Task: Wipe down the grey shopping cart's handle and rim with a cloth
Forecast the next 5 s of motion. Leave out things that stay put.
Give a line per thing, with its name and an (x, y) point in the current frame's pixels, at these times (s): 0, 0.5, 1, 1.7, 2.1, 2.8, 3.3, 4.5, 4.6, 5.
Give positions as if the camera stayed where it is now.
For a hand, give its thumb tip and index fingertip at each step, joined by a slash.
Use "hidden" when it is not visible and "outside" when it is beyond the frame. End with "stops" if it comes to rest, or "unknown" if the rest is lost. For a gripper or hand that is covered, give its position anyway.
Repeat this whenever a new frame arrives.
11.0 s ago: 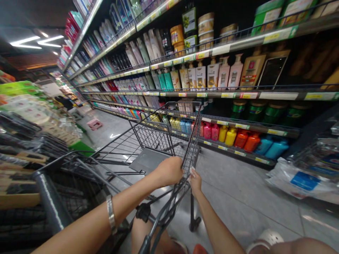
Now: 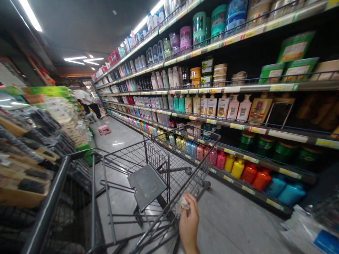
grey wire shopping cart: hidden hidden (155, 176) (156, 179) (159, 180) (162, 180) stops
crumpled white cloth: (185, 203) (194, 184) (198, 182) (198, 173) (216, 170) (207, 187) (211, 186) (242, 183) (241, 183) (207, 181)
right hand: (186, 208)/(184, 194) (194, 186)/(193, 175) (201, 184)/(201, 177) (206, 180)/(195, 175) (219, 171)/(212, 171) (205, 192)/(198, 192) (200, 191)/(202, 196) (215, 179)/(221, 189) (215, 180)/(220, 190) (206, 177)/(203, 181)

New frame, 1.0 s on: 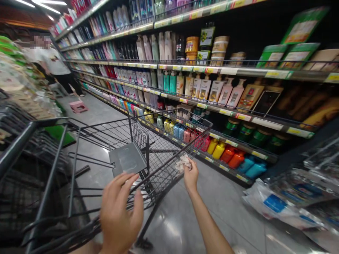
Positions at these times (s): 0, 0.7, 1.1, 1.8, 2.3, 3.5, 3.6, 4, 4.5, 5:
grey wire shopping cart: (138, 159) (139, 161) (142, 163) (146, 162) (147, 162) (145, 163) (144, 162) (146, 164) (149, 163) (151, 164)
crumpled white cloth: (183, 164) (185, 156) (201, 153) (192, 168) (196, 167) (224, 164) (223, 164) (193, 163) (204, 168) (223, 161)
left hand: (137, 193)/(139, 178) (159, 187)/(157, 178) (162, 189)/(160, 182) (167, 188)/(163, 189) (166, 190)/(163, 191) (169, 191)/(164, 193) (168, 191)/(164, 193) (169, 194)/(165, 195) (169, 195)/(165, 195) (166, 202)/(164, 193)
right hand: (186, 165)/(186, 159) (191, 162)/(181, 157) (204, 154)/(198, 153) (189, 173)/(183, 173) (186, 172)/(187, 176) (200, 161)/(204, 170) (200, 162)/(203, 170) (192, 159)/(189, 163) (196, 170)/(194, 176) (223, 157)/(221, 163)

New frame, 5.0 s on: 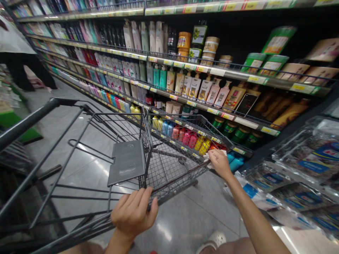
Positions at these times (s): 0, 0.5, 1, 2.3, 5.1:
grey wire shopping cart: (139, 159) (135, 154) (132, 148) (134, 146) hidden
crumpled white cloth: (209, 156) (212, 160) (223, 161) (227, 156) (198, 177)
left hand: (153, 197)/(152, 189) (133, 188)/(135, 183) (117, 172)/(118, 176) (125, 164)/(120, 167) unknown
right hand: (209, 152)/(207, 158) (213, 156)/(210, 159) (226, 160)/(223, 159) (230, 149)/(232, 147) (195, 180)/(194, 178)

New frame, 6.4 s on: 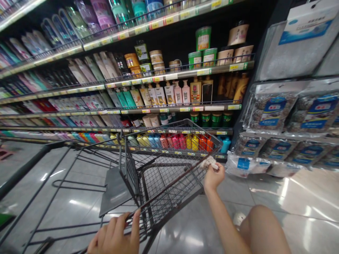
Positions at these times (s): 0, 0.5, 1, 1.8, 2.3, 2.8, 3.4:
crumpled white cloth: (210, 163) (206, 165) (168, 197) (202, 171) (208, 166) (200, 172) (190, 179)
left hand: (134, 212)/(128, 214) (139, 211)/(131, 214) (141, 210)/(134, 212) (136, 214)/(131, 213) (134, 212)/(130, 211) (126, 212)/(121, 212) (126, 212)/(120, 215)
right hand: (211, 165)/(213, 164) (203, 167)/(203, 161) (167, 204)/(164, 199) (200, 174)/(204, 169) (207, 167)/(209, 163) unknown

